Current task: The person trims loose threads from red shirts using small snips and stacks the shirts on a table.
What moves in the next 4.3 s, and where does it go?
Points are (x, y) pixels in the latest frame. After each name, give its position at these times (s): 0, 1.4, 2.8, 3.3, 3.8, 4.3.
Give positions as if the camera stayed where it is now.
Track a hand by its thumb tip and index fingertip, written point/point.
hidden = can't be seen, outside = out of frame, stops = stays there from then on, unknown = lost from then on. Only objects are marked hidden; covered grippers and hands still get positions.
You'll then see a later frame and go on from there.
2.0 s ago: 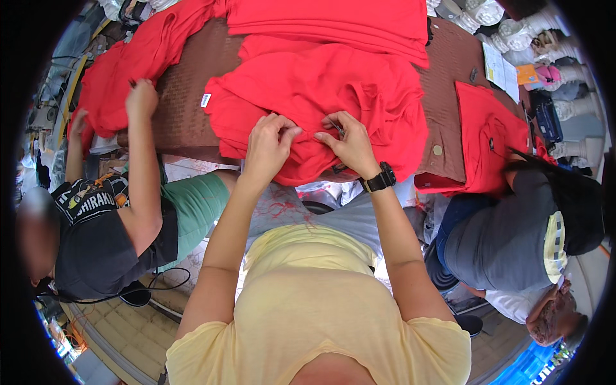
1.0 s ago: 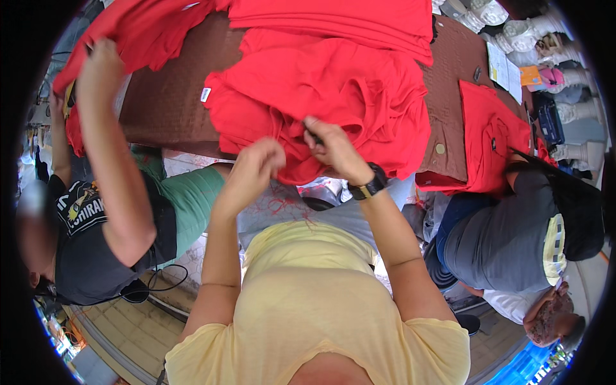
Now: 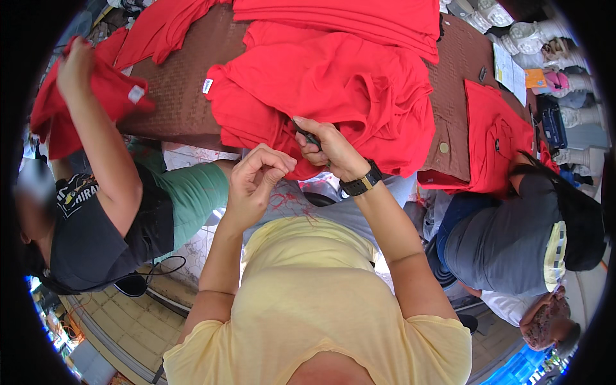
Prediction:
red shirt: (324, 96) (327, 85) stops
small black thread snips: (308, 135) (350, 112) (335, 124) (359, 110) (364, 112) (342, 120)
left hand: (288, 171)/(286, 172) (316, 99)/(319, 105) (325, 107)/(321, 111) (329, 105)/(330, 103) (326, 102)/(328, 104) (332, 108)/(333, 113)
right hand: (301, 117)/(307, 144) (334, 107)/(339, 107) (338, 108)/(330, 133) (346, 100)/(350, 101) (352, 97)/(356, 105) (344, 111)/(342, 135)

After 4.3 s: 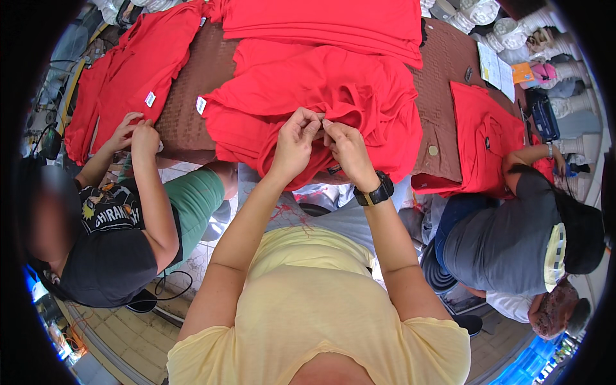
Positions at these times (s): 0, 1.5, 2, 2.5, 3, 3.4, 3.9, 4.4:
small black thread snips: (326, 132) (332, 138) (331, 131) (344, 126) (341, 114) (343, 111) (344, 142) (327, 132)
left hand: (317, 121)/(318, 125) (322, 121)/(323, 123) (321, 122)/(323, 126) (313, 120)/(314, 119) (316, 123)/(317, 119) (310, 117)/(310, 114) (312, 120)/(313, 122) (317, 126)/(315, 126)
right hand: (328, 123)/(328, 146) (338, 128)/(333, 148) (338, 123)/(337, 149) (341, 129)/(334, 114) (335, 119)/(334, 111) (328, 112)/(335, 121) (347, 115)/(338, 138) (331, 120)/(325, 147)

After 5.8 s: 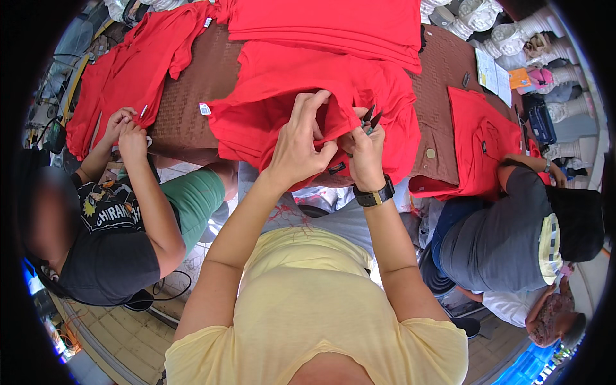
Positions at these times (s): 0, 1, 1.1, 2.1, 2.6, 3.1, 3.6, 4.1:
red shirt: (322, 87) (316, 103) (312, 102) (331, 103) (319, 112) stops
small black thread snips: (370, 121) (406, 94) (403, 93) (382, 113) (387, 139) (338, 137) (337, 138) (317, 148)
left hand: (328, 141)/(326, 90) (370, 109)/(361, 100) (368, 107)/(361, 100) (324, 111)/(311, 92) (290, 147)/(278, 119) (310, 135)/(302, 123) (292, 122)/(291, 121) (296, 139)/(295, 138)
right hand: (346, 120)/(348, 114) (398, 93)/(404, 87) (393, 90)/(399, 86) (369, 106)/(371, 102) (368, 129)/(373, 119) (327, 136)/(328, 127) (322, 139)/(325, 130) (315, 137)/(307, 153)

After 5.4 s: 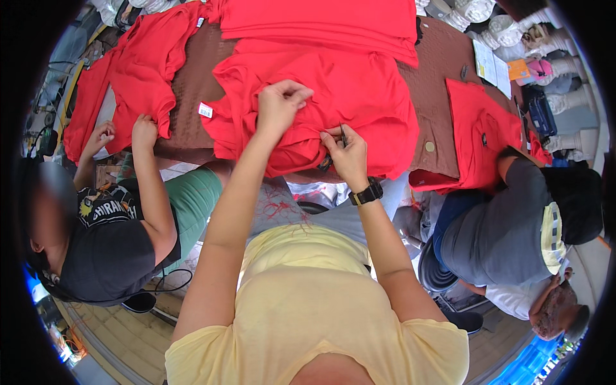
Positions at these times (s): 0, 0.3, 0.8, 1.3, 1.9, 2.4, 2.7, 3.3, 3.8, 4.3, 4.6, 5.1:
small black thread snips: (343, 138) (345, 137) (347, 135) (339, 144) (315, 130) (326, 130) (312, 155) (308, 142) (328, 138) (306, 152) (305, 149) (329, 150)
left hand: (308, 91)/(307, 91) (288, 98)/(283, 95) (261, 106)/(262, 109) (292, 166)/(270, 152) (291, 137)/(290, 128) (289, 124)/(292, 128) (289, 125)/(294, 127) (298, 135)/(295, 135) (298, 135)/(292, 128) (294, 136)/(293, 137) (298, 140)/(295, 139) (296, 133)/(295, 127)
right hand: (324, 135)/(328, 138) (325, 136)/(327, 136) (327, 133)/(328, 131) (320, 140)/(322, 131) (309, 131)/(306, 123) (319, 127)/(314, 117) (318, 136)/(306, 165) (311, 129)/(307, 157) (310, 133)/(315, 126) (310, 141)/(305, 162) (307, 137)/(305, 161) (312, 150)/(325, 137)

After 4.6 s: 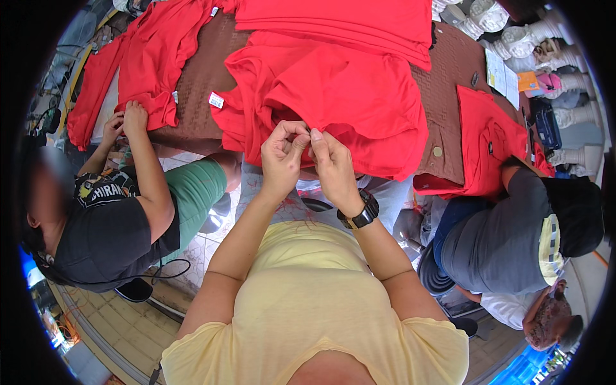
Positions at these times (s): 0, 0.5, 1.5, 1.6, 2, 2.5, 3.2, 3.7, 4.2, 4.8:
red shirt: (323, 99) (324, 99) (328, 98) (328, 97) (334, 94) (334, 98) (331, 98) (344, 93) (337, 94) (343, 108)
small black thread snips: (314, 143) (338, 146) (362, 131) (353, 134) (378, 134) (361, 149) (380, 142) (382, 118) (394, 139) (423, 175)
left hand: (308, 135)/(304, 134) (305, 127)/(305, 121) (320, 126)/(322, 131) (318, 119)/(320, 122) (346, 118)/(348, 122) (350, 131)/(350, 134) (327, 141)/(340, 126) (336, 94)/(334, 91) (294, 100)/(291, 91) (299, 174)/(299, 127)
right hand: (317, 132)/(312, 156) (321, 145)/(334, 133) (344, 124)/(349, 115) (344, 129)/(346, 116) (374, 127)/(366, 130) (369, 133)/(354, 152) (362, 135)/(369, 129) (367, 119)/(361, 112) (378, 124)/(389, 126) (387, 174)/(384, 163)

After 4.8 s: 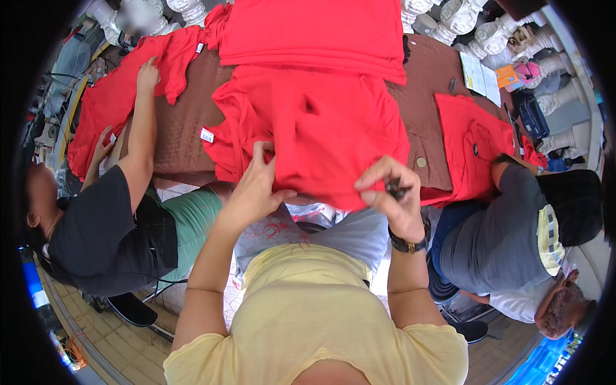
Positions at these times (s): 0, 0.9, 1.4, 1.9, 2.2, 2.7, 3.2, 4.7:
red shirt: (318, 135) (308, 163) (335, 123) (312, 122) (327, 129) (275, 44) (317, 68) (314, 99)
small black thread snips: (396, 189) (302, 271) (420, 56) (433, 75) (391, 27) (291, 131) hidden (367, 110)
left hand: (286, 200)/(282, 156) (315, 223)/(319, 207) (299, 107)/(278, 58) (278, 183)/(277, 169) (341, 89)/(322, 37) outside outside (289, 132)/(283, 121)
right hand: (362, 192)/(357, 183) (292, 282)/(293, 278) (413, 25)/(410, 20) (417, 61)/(418, 53) (397, 29)/(388, 26) (271, 128)/(291, 103) (526, 11)/(521, 4) (348, 105)/(352, 113)

